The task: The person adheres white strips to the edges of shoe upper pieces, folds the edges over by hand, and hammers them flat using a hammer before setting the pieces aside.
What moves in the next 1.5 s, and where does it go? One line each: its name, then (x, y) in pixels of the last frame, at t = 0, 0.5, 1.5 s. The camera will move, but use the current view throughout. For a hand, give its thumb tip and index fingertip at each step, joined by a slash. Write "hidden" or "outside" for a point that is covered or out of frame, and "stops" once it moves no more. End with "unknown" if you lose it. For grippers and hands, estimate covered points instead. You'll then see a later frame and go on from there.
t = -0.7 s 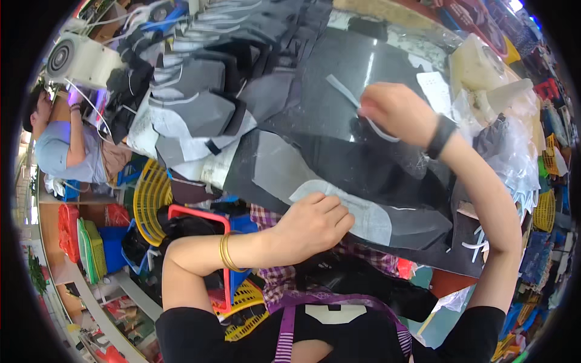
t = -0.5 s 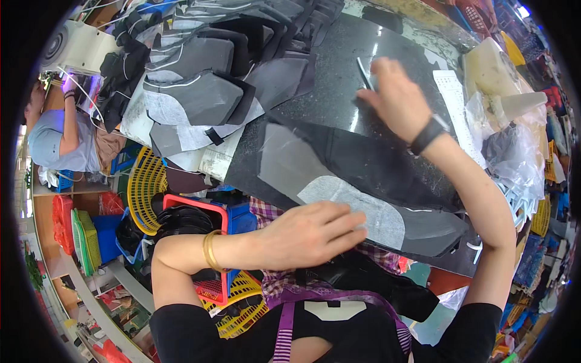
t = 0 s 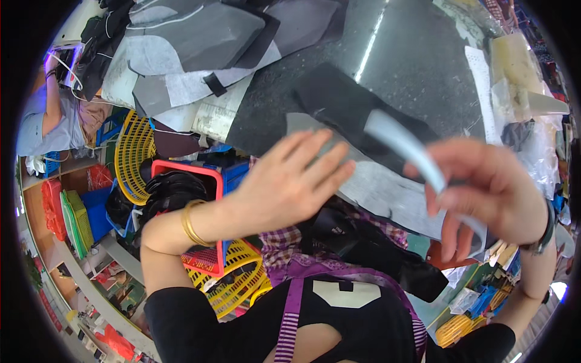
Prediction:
white adhesive strip: (432, 172) (394, 184) (395, 183)
grey shoe upper piece with white lining patch: (372, 184) (362, 187) (363, 195)
left hand: (319, 183)/(347, 158) (324, 193)/(352, 168) (357, 225)/(381, 193)
right hand: (441, 183)/(422, 162) (379, 166)/(379, 181) (409, 202)/(424, 205)

